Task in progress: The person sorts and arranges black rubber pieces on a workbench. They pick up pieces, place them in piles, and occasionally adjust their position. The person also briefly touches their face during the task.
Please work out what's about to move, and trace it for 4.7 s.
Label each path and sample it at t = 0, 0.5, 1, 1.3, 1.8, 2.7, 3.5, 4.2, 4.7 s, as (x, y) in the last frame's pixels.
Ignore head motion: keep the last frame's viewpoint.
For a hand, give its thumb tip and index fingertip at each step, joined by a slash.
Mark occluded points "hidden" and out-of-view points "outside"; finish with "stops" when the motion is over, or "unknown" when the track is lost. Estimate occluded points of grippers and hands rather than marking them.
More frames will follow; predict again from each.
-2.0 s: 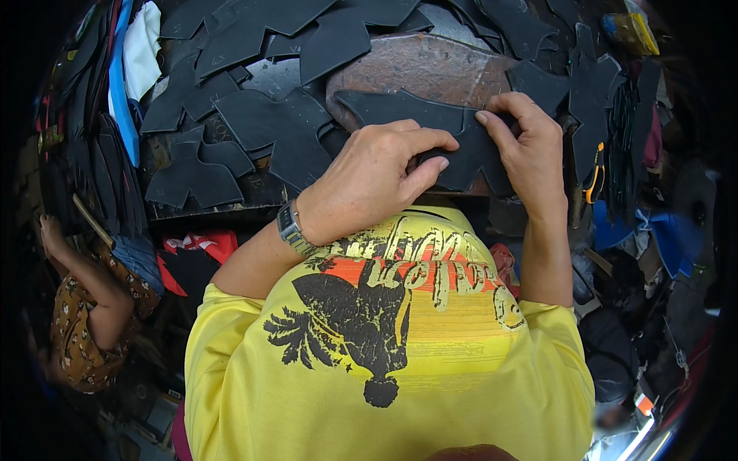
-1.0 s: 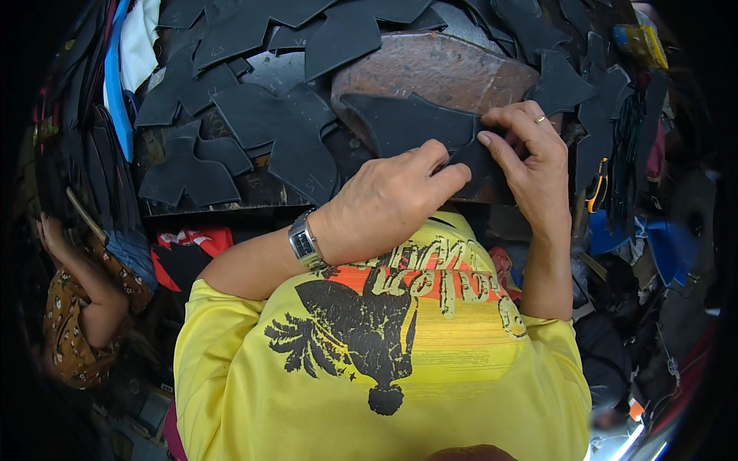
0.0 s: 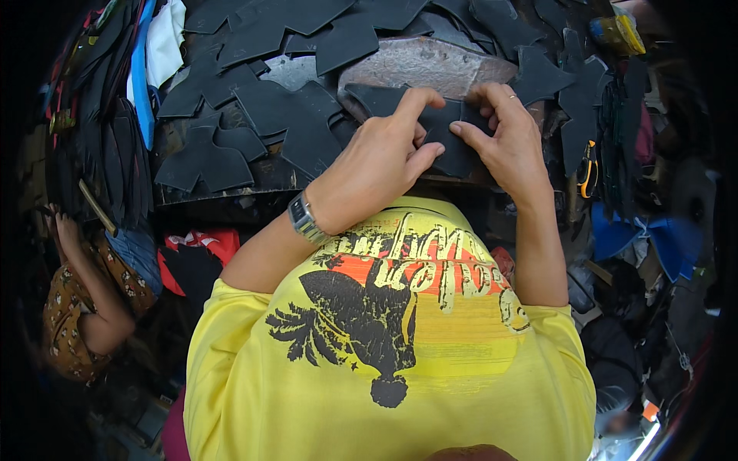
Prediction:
large notched black rubber piece: (444, 123) (438, 123) (439, 124) (429, 113) (424, 114) (432, 116) (458, 130) (446, 168) (410, 175)
small three-pointed black rubber piece: (540, 76) (540, 76) (540, 76) (540, 76) (540, 76) (540, 76) (540, 76) (526, 89) (476, 88)
left hand: (436, 148)/(436, 104) (414, 143)/(421, 103) (408, 143)/(421, 105) (388, 140)/(390, 111) (389, 140)/(395, 111) (389, 184)/(410, 139) (452, 146)/(458, 91) (447, 149)/(437, 132) (398, 158)/(391, 146)
right hand: (459, 123)/(474, 103) (451, 170)/(452, 130) (448, 163)/(449, 131) (458, 152)/(454, 125) (447, 167)/(438, 135) (438, 170)/(446, 122) (552, 99)/(583, 69) (557, 86)/(561, 54) (509, 107)/(517, 76)

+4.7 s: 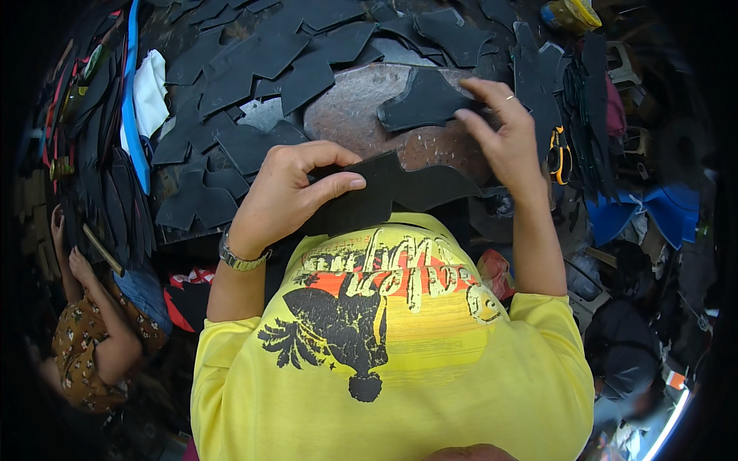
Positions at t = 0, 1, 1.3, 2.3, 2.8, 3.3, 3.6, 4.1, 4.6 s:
large notched black rubber piece: (375, 194) (411, 200) (429, 200) (433, 211) (417, 201) (418, 182) (406, 165) (389, 169) (371, 173)
small three-pointed black rubber piece: (427, 101) (416, 109) (419, 106) (431, 107) (413, 109) (428, 111) stops
left hand: (360, 179)/(355, 170) (395, 195)/(394, 182) (415, 196)/(416, 179) (404, 203)/(407, 188) (398, 210)/(403, 187) (408, 185)/(403, 173) (369, 179)/(376, 112) (358, 194)/(339, 125) (380, 200)/(376, 182)
right hand: (464, 113)/(465, 82) (421, 129)/(428, 76) (433, 117)/(438, 75) (404, 150)/(399, 132) (410, 130)/(409, 105) (434, 172)/(412, 123) (459, 151)/(435, 114) (455, 142)/(441, 104) (391, 179)/(376, 130)

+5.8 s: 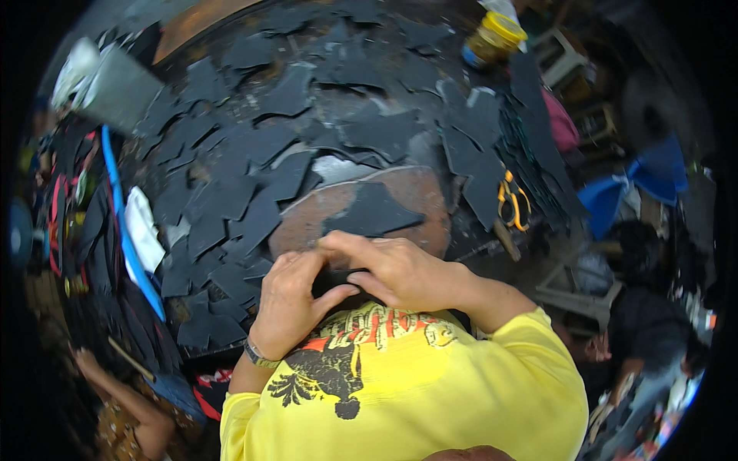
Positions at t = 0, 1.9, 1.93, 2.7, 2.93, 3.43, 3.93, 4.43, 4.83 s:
large notched black rubber piece: (340, 282) (371, 299) (371, 299) (373, 297) (367, 293) (286, 265) (265, 263) (278, 263) (284, 264)
long notched black rubber piece: (530, 101) (528, 99) (527, 98) (493, 101) (489, 101) (493, 109) stops
left hand: (348, 290)/(330, 258) (340, 294)/(332, 289) (340, 294)/(333, 289) (347, 294)/(344, 284) (341, 287)/(336, 279) (251, 262)/(254, 259) (230, 263)/(235, 259) (246, 260)/(251, 257) (249, 262)/(254, 260)
right hand: (352, 280)/(327, 232) (529, 126)/(553, 100) (531, 125)/(551, 97) (523, 102)/(516, 74) (522, 103)/(516, 75) (452, 175)/(441, 141) (391, 207)/(361, 159) (387, 203)/(365, 155) (397, 209)/(382, 177)

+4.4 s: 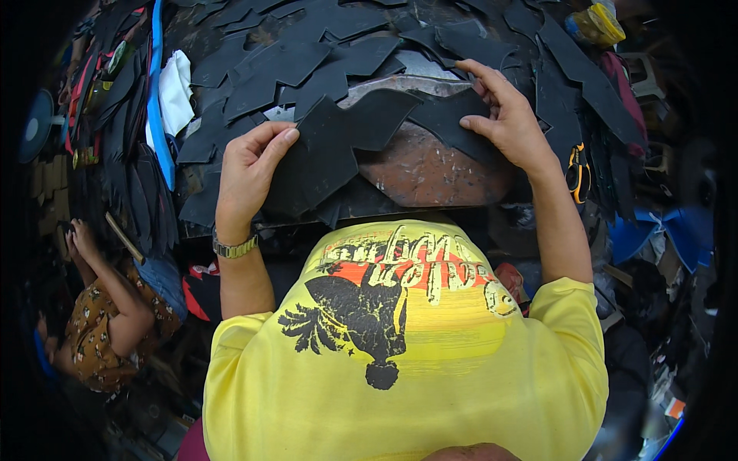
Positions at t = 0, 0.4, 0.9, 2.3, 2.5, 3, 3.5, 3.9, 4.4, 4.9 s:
large notched black rubber piece: (326, 145) (333, 148) (334, 148) (383, 171) (407, 190) (414, 179) (414, 159) (427, 153) (403, 187) (399, 212)
left hand: (291, 132)/(296, 133) (294, 135)/(299, 137) (298, 138)/(302, 139) (370, 142)/(365, 140) (384, 157)/(382, 158) (365, 184)/(316, 93) (353, 175)/(336, 122) (356, 189)/(346, 148) (380, 184)/(376, 179) (396, 226)/(393, 203)
right hand: (464, 121)/(458, 64) (474, 131)/(466, 95) (474, 118)/(471, 96) (492, 148)/(497, 117) (494, 147)/(501, 114) (476, 186)/(466, 154) (475, 177)/(475, 129) (500, 185)/(500, 134) (450, 195)/(465, 121) (412, 217)/(402, 186)

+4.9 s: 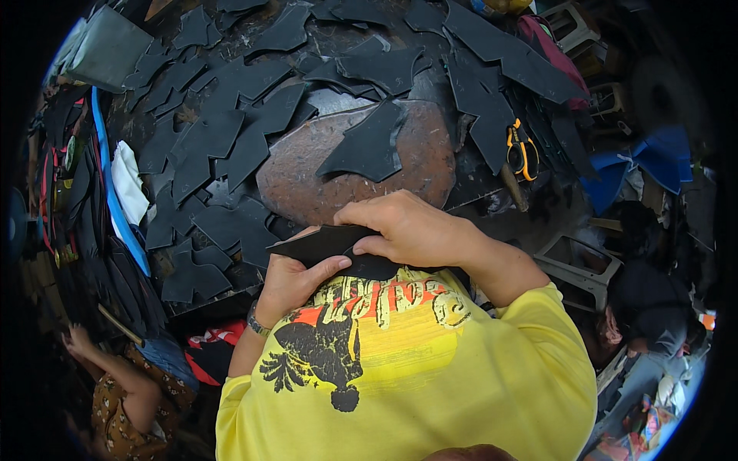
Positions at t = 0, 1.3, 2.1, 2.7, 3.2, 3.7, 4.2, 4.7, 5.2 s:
large notched black rubber piece: (346, 248) (351, 250) (364, 267) (363, 276) (379, 285) (308, 279) (138, 266) (116, 308) (108, 296)
small three-pointed black rubber piece: (369, 148) (369, 148) (378, 142) (383, 138) (383, 136) (388, 136) (391, 129) (402, 121) (399, 123)
left hand: (347, 262)/(340, 240) (319, 250)/(294, 201) (345, 279)/(330, 260) (354, 291)/(338, 268) (361, 297)/(355, 276) (284, 285)/(281, 270) (131, 298)/(117, 284) (107, 331)/(99, 320) (116, 330)/(112, 318)
right hand: (359, 250)/(342, 223) (380, 229)/(351, 204) (408, 108)/(403, 74) (404, 123)/(394, 86) (419, 117)/(417, 86) (433, 124)/(435, 93) (427, 123)/(427, 90) (432, 109)/(430, 87) (434, 110)/(432, 90)

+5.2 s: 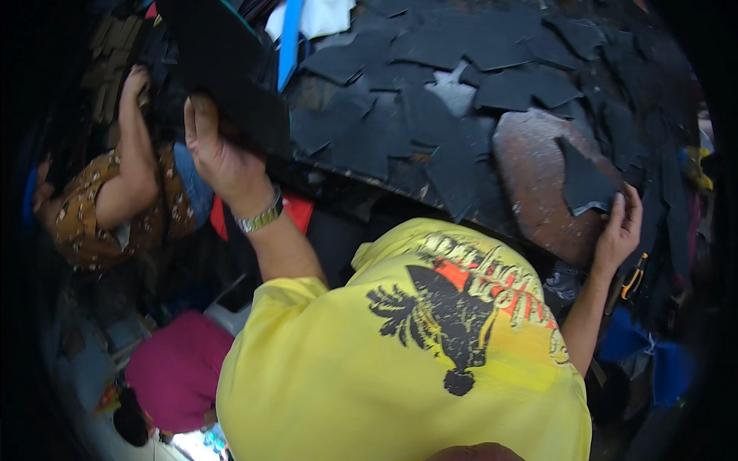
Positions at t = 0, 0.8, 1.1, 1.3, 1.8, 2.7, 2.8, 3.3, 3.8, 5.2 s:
large notched black rubber piece: (228, 63) (531, 210) (528, 222) (529, 220) (533, 216) (534, 216) (538, 218) (535, 217) (540, 216) (541, 216)
small three-pointed black rubber piece: (588, 179) (571, 187) (570, 188) stops
left hand: (198, 106)/(206, 90) (537, 180)/(533, 174) (554, 205)/(546, 193) (552, 213)/(548, 194) (552, 212)/(543, 198) (547, 211)/(542, 198) (543, 213)/(541, 198) (538, 214)/(539, 197) stops
right hand: (618, 197)/(626, 183) (602, 203)/(612, 187) (599, 203)/(608, 188) (598, 204)/(607, 190) (595, 211)/(606, 195) (594, 207)/(606, 192) stops

